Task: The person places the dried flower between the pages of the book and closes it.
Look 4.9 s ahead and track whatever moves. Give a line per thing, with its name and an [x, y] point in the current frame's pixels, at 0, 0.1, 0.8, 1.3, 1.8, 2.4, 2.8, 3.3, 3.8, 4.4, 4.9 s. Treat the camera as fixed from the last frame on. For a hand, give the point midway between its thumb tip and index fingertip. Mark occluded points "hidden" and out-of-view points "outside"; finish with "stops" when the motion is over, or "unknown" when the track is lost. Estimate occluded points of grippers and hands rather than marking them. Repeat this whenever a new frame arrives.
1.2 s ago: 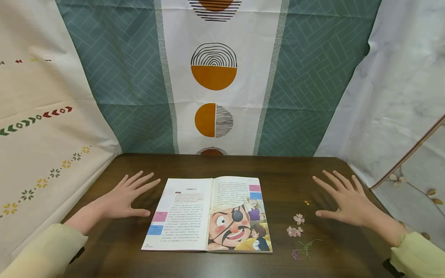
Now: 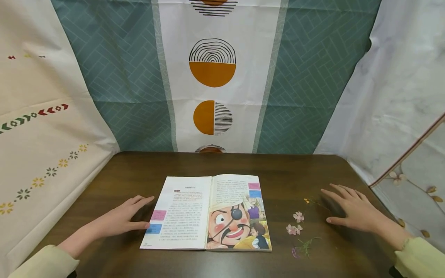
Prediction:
yellow dried flower sprig: [309, 202] [309, 202] [309, 202] [309, 202] [309, 201] [308, 204] [307, 204] [308, 204] [303, 199] [281, 184] [264, 184]
left hand: [150, 213] [150, 213] [153, 224] [148, 227] stops
right hand: [321, 206] [322, 206] [326, 212] [327, 210] [325, 206] [322, 202] [322, 202] [319, 201] [316, 199] [295, 185] [276, 180]

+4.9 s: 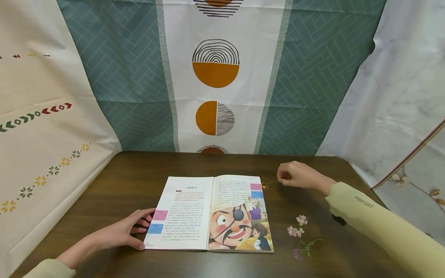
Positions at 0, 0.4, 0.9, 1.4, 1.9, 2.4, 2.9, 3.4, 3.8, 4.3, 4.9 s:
yellow dried flower sprig: [266, 185] [250, 187] [237, 192] [230, 196] [226, 199] [227, 201] stops
right hand: [278, 182] [262, 182] [247, 185] [238, 187] [233, 189] [233, 190] [232, 188] [235, 190] [238, 205] [244, 221] [248, 237]

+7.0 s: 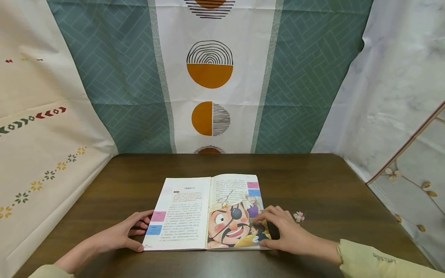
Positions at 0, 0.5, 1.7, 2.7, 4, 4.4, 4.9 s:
right hand: [255, 233] [260, 230] [256, 193] [228, 171] [167, 180] [161, 189] [159, 196]

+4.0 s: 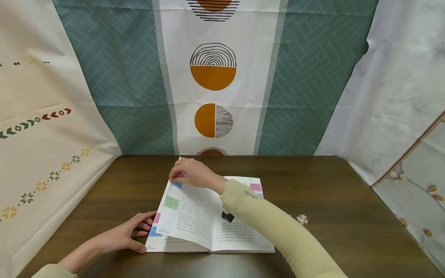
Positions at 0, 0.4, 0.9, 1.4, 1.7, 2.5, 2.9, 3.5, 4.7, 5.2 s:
right hand: [169, 182] [163, 190] [162, 198] [163, 202] [163, 203] [165, 205] [166, 204] [169, 202] [242, 173] [268, 177]

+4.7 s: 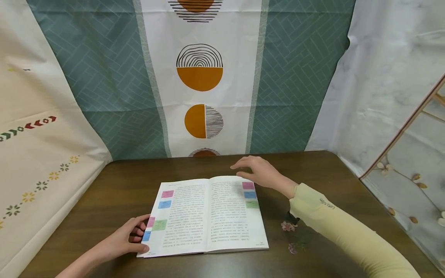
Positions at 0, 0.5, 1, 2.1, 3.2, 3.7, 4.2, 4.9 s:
pink dried flower sprig: [289, 225] [289, 225] [289, 225] [289, 225] [288, 217] [290, 217] [289, 216] [278, 203]
right hand: [232, 173] [258, 175] [277, 183] [298, 206] [301, 213] [301, 212] [300, 211] [294, 203]

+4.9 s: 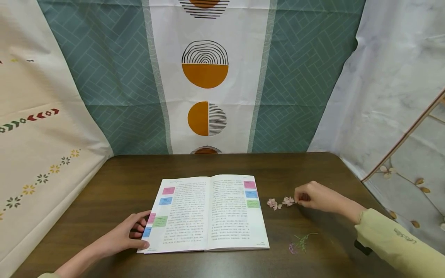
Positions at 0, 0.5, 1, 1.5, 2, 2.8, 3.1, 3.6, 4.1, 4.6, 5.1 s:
pink dried flower sprig: [281, 203] [272, 190] [256, 185] [240, 182] [228, 187] [225, 197] stops
right hand: [296, 204] [287, 190] [269, 182] [250, 174] [236, 177] [229, 185] [228, 186] [227, 187] [226, 185] [231, 178] [238, 194]

